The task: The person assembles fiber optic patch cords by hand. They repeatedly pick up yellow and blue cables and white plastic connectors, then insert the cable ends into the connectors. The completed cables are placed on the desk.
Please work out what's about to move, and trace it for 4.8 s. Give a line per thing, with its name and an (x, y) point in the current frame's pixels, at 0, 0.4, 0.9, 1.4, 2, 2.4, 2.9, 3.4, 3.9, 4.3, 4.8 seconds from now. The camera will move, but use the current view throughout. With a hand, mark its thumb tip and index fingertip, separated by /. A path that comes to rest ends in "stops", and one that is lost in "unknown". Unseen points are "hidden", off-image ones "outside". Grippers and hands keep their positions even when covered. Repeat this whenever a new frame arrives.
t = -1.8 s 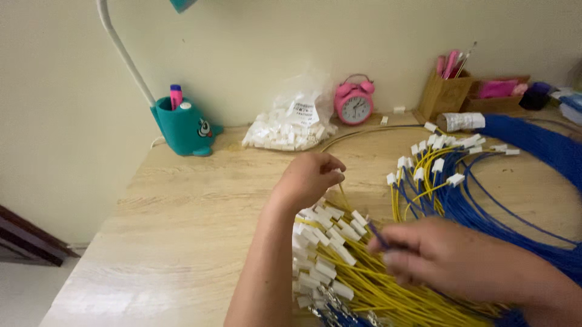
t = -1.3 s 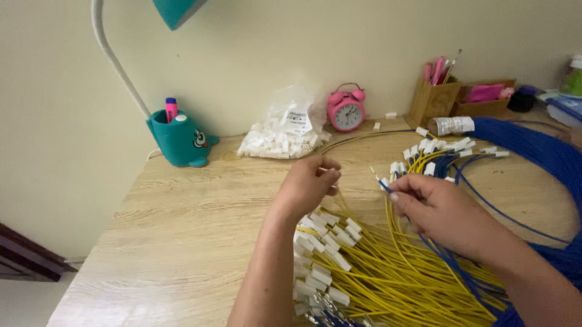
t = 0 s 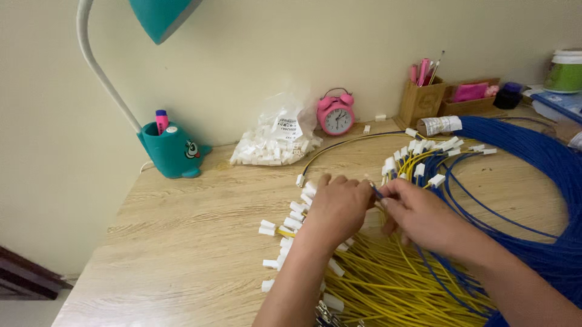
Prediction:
yellow cable with white connector: (380, 209) (372, 188) (366, 200) (376, 213) (378, 213) (391, 215) (389, 211) hidden hidden hidden hidden
blue cable with metal terminal: (426, 262) (429, 250) (415, 226) (384, 185) (384, 184) (388, 181) (435, 169) hidden hidden hidden hidden
yellow cable with white connector: hidden hidden hidden hidden hidden hidden hidden hidden (327, 215) (327, 213) (352, 224)
blue cable with metal terminal: hidden hidden hidden hidden hidden hidden hidden hidden hidden outside (441, 268)
left hand: (367, 199)/(363, 197) (353, 184)/(353, 172) (332, 153)/(333, 135) (357, 160)/(358, 154) (360, 160)/(358, 155) (377, 163)/(371, 158) (327, 183)/(320, 164) (301, 208)/(310, 212) (304, 199)/(305, 194) (305, 197)/(308, 191) (331, 174)/(336, 168)
right hand: (381, 202)/(376, 205) (392, 195)/(390, 197) (401, 184)/(396, 181) (390, 189)/(387, 186) (393, 190)/(390, 190) (395, 187)/(398, 191) (425, 179)/(440, 167) outside outside outside (458, 274)/(441, 273)

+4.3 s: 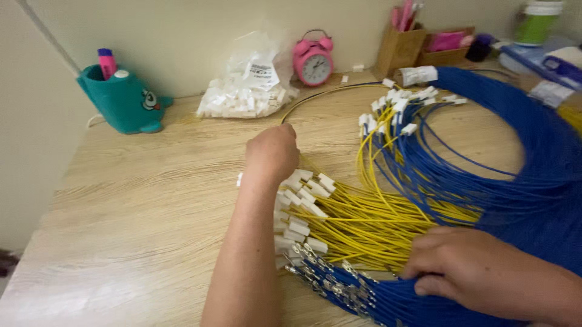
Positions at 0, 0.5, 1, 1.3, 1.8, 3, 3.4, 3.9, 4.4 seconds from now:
yellow cable with white connector: (307, 163) (334, 172) (354, 154) (358, 151) (369, 164) (358, 161) (362, 165) (375, 165) hidden
blue cable with metal terminal: (405, 282) (417, 207) (368, 131) (361, 133) (376, 134) (377, 141) (379, 144) hidden hidden
left hand: (284, 148)/(287, 143) (313, 121)/(317, 115) (326, 99)/(326, 104) (328, 100)/(326, 108) (341, 103)/(337, 109) (343, 119)/(339, 126) (352, 119)/(345, 123) (311, 165)/(310, 160) (340, 180)/(329, 174)
right hand: (413, 293)/(409, 287) (433, 210)/(416, 212) (376, 137)/(368, 137) (368, 139)/(364, 139) (386, 138)/(382, 134) (362, 131)/(363, 133) (363, 136)/(361, 139) (435, 126)/(440, 108) (395, 293)/(405, 287)

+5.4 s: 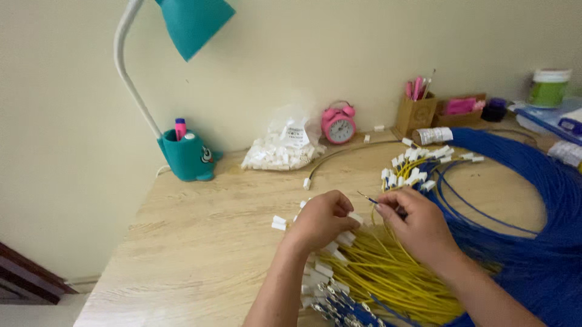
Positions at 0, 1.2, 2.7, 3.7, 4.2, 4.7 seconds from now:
yellow cable with white connector: (375, 236) (392, 229) (423, 233) hidden hidden hidden
blue cable with metal terminal: (375, 202) (391, 208) (432, 194) hidden hidden hidden
left hand: (354, 225)/(350, 211) (360, 193)/(365, 197) (318, 191)/(312, 183) (315, 212)/(312, 214) (319, 196)/(324, 196) (338, 206)/(341, 201)
right hand: (379, 207)/(378, 201) (397, 206)/(396, 214) (428, 199)/(433, 183) (363, 236)/(361, 237) (366, 240)/(365, 239) (372, 241)/(373, 244)

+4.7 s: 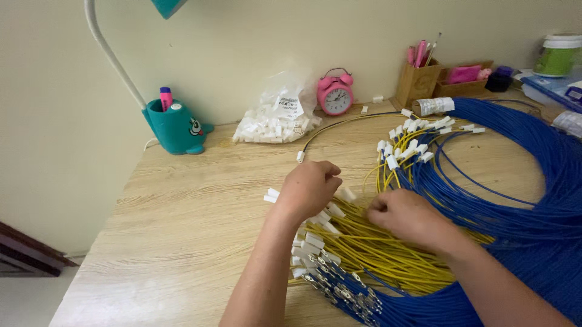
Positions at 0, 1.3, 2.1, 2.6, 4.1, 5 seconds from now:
small bunch of yellow cables: (362, 209) (352, 210) (369, 153) (354, 167) (321, 189) (319, 189)
blue cable with metal terminal: hidden hidden hidden hidden (386, 283) (348, 166)
left hand: (334, 179)/(337, 174) (300, 149)/(304, 145) (353, 229)/(332, 234) (342, 160)/(339, 153) (319, 153)/(317, 150) (319, 156)/(317, 165)
right hand: (368, 213)/(369, 217) (361, 216)/(359, 223) (384, 170)/(383, 182) (371, 179)/(372, 196) (391, 292)/(406, 291) (356, 167)/(359, 172)

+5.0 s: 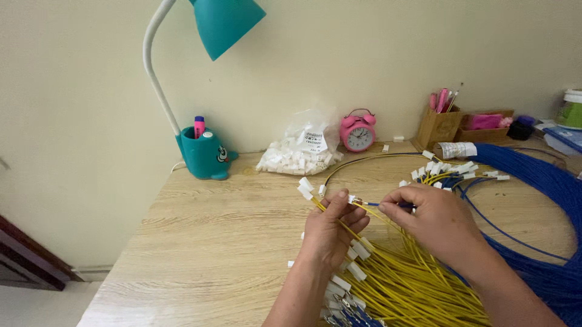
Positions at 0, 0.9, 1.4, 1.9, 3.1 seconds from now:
yellow cable with white connector: (387, 223) (378, 220) (424, 227) (443, 248) (443, 248)
blue cable with metal terminal: (375, 205) (393, 211) (442, 194) hidden hidden
left hand: (346, 192)/(343, 201) (355, 197)/(352, 205) (346, 191)/(352, 191) (312, 187)/(319, 186) (329, 178)/(328, 171)
right hand: (383, 207)/(386, 211) (376, 207)/(381, 212) (423, 193)/(425, 200) (460, 206)/(454, 192) outside

